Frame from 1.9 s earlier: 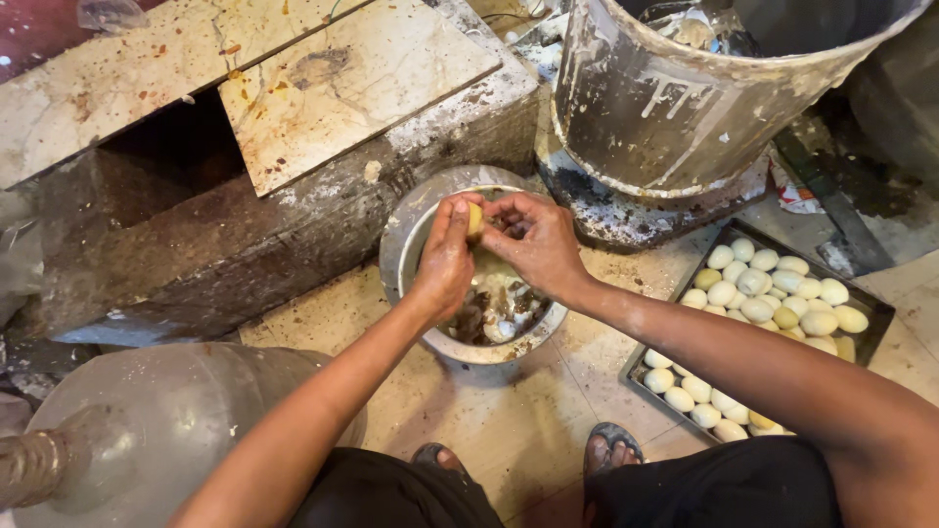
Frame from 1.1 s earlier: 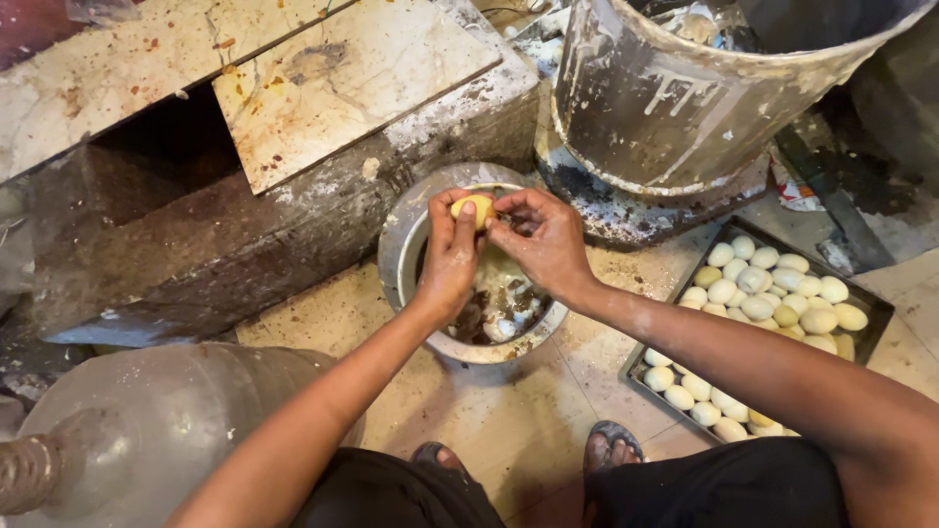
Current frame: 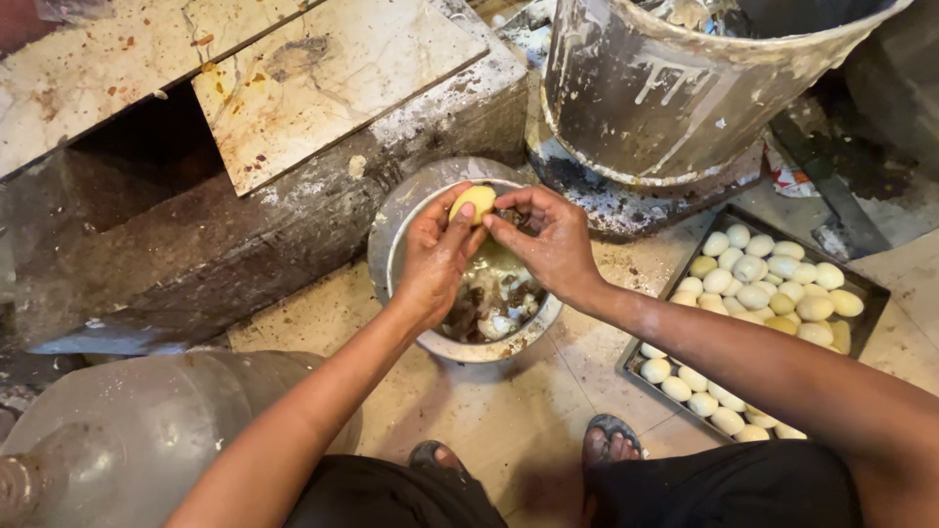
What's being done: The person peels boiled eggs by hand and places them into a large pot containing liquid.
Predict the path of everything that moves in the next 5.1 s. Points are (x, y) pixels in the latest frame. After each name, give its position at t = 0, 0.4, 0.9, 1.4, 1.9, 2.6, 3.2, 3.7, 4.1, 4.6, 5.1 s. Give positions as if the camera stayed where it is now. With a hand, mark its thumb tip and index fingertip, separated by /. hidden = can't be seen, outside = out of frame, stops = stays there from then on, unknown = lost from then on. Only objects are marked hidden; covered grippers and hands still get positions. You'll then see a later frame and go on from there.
yellowish boiled egg: (472, 204) (480, 212) (478, 213) (475, 205) (479, 208) (474, 230) (473, 229) (479, 232) (477, 237) (463, 228) (474, 224)
left hand: (467, 209)/(471, 188) (466, 209)/(484, 194) (463, 202)/(491, 214) (461, 203)/(487, 193) (462, 204)/(492, 199) (451, 202)/(483, 216) (447, 194)/(481, 219) (465, 206)/(483, 221) (461, 207)/(483, 224) (447, 201)/(464, 219) (468, 200)/(485, 197)
right hand: (493, 228)/(497, 208) (502, 220)/(507, 207) (520, 213)/(514, 197) (494, 212)/(497, 198) (500, 210)/(494, 200) (495, 222)/(492, 211) (498, 222)/(495, 216) (496, 232)/(494, 219) (501, 221)/(492, 217) (495, 245)/(492, 237) (504, 223)/(489, 222)

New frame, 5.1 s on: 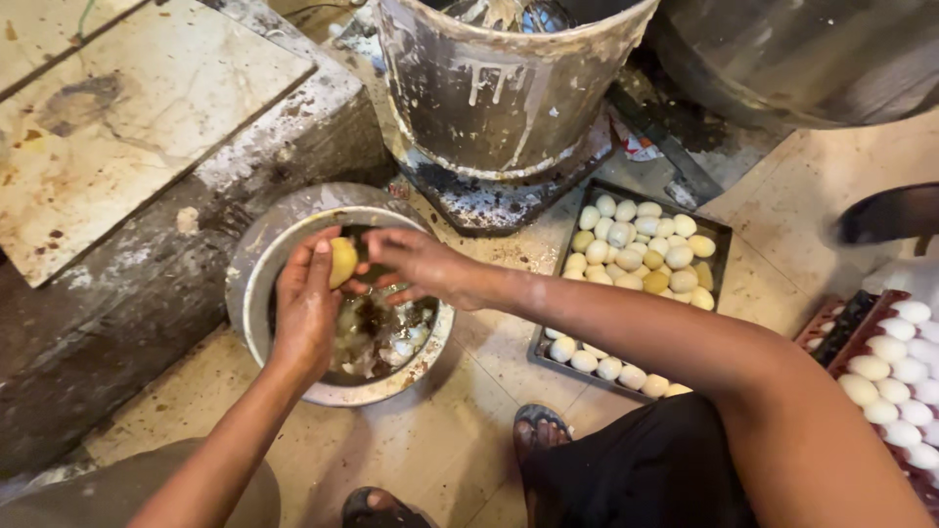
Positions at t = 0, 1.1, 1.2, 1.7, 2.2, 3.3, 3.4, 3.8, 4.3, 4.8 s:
white boiled egg: hidden hidden hidden hidden hidden hidden hidden (370, 321) (363, 300) (367, 292)
round aluminium pot: (343, 298) (343, 298) (343, 298) (343, 298) (347, 308) (399, 328) (399, 325) (352, 312) (349, 296) (349, 296)
left hand: (324, 239)/(347, 229) (352, 291)/(351, 263) (347, 303)/(347, 282) (374, 347)/(372, 340) (320, 288)/(332, 270) (348, 287)/(363, 252) (346, 289)/(360, 252) (297, 267)/(316, 234) (315, 307)/(333, 243) (361, 298)/(369, 280)
right hand: (372, 252)/(360, 252) (449, 237)/(460, 236) (389, 286)/(393, 279) (410, 334)/(403, 323) (401, 339)/(398, 334) (433, 356)/(423, 347) (437, 357)/(427, 351) (366, 331)/(348, 312) (362, 309)/(356, 279) (379, 297)/(372, 274)

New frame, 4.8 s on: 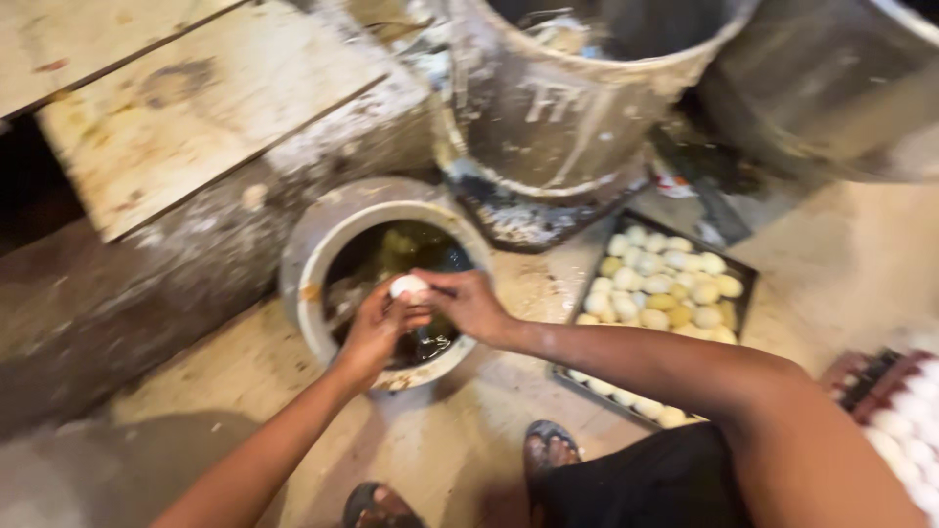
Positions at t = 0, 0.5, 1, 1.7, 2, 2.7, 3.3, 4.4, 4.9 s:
left hand: (404, 293)/(411, 278) (418, 305)/(408, 275) (426, 315)/(413, 272) (413, 297)/(403, 271) (408, 289)/(406, 274) (394, 280)/(410, 278) (383, 286)/(398, 285) (407, 291)/(402, 267) (406, 284)/(409, 275)

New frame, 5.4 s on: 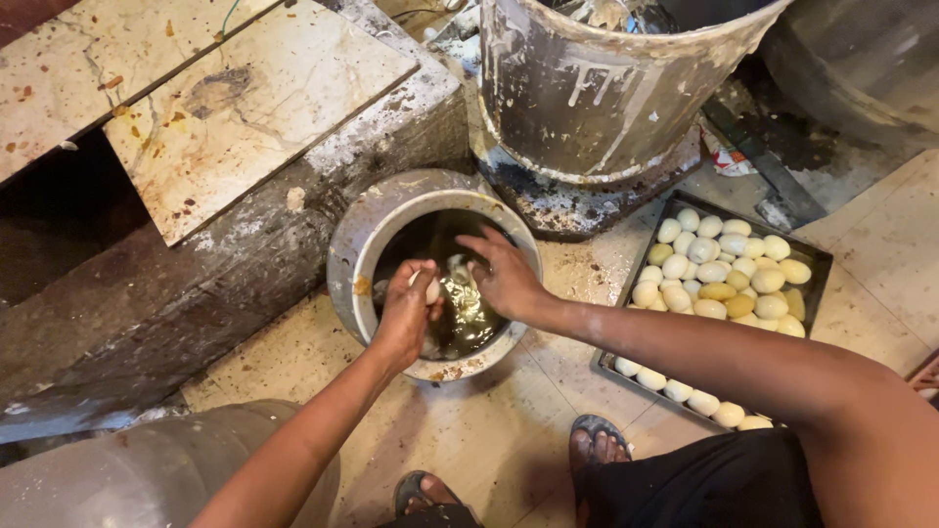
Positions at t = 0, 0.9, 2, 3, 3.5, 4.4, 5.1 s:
white boiled egg: (425, 287) (404, 280) (737, 259) hidden hidden hidden hidden
left hand: (431, 261)/(433, 270) (420, 263)/(416, 257) (448, 309)/(451, 284) (371, 255)/(341, 191) (366, 274)/(347, 241) (380, 290)/(384, 233) (427, 295)/(420, 287)
right hand: (471, 270)/(460, 238) (460, 298)/(446, 268) (723, 276)/(719, 248) (425, 325)/(414, 280) (400, 332)/(395, 308) (430, 345)/(410, 327) (462, 310)/(457, 305)

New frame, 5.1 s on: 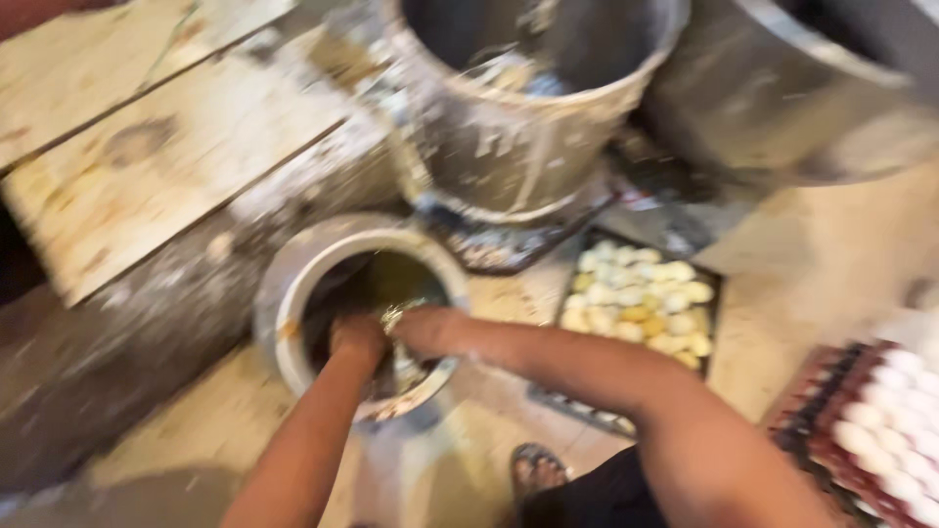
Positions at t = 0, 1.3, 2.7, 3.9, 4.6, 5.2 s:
brown-stained boiled egg: hidden (376, 296) (359, 288) (358, 266) (361, 277) (367, 286)
left hand: (380, 338)/(372, 330) (369, 311)/(361, 276) (355, 298)/(346, 257) (339, 265)/(344, 238) (360, 282)/(347, 247) (360, 289)/(350, 247)
right hand: (414, 352)/(408, 347) (398, 310)/(386, 283) (387, 293)/(378, 280) (394, 254)/(381, 247) (384, 288)/(375, 263) (396, 275)/(386, 270)

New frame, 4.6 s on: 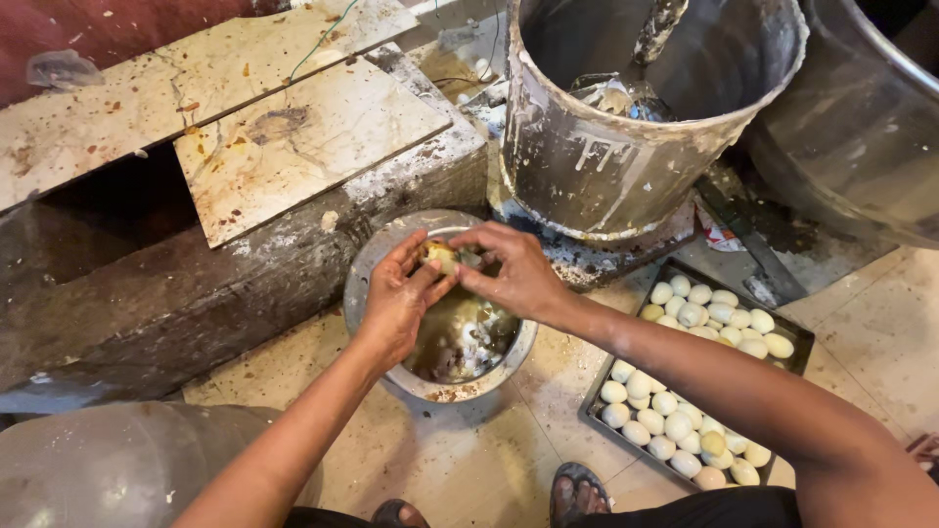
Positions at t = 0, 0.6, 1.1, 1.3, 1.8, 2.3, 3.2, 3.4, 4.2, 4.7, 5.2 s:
brown-stained boiled egg: (439, 258) (442, 267) (437, 267) (446, 272) (450, 276) (455, 283) (452, 286) (449, 289) (461, 300) stops
left hand: (435, 264)/(428, 232) (436, 268)/(432, 232) (436, 265)/(434, 237) (444, 278)/(441, 240) (458, 296)/(448, 249) (459, 301)/(465, 253) (453, 299)/(452, 271) (454, 298)/(456, 273) (460, 274)/(476, 269) (459, 275)/(484, 286) (455, 278)/(475, 277)
right hand: (459, 269)/(454, 247) (470, 261)/(462, 255) (462, 288)/(455, 268) (470, 279)/(462, 268) (466, 276)/(462, 264) (477, 265)/(472, 258) (461, 290)/(465, 268) (463, 290)/(467, 275) (471, 274)/(470, 272) (463, 276)/(466, 275) (471, 266)/(467, 261)

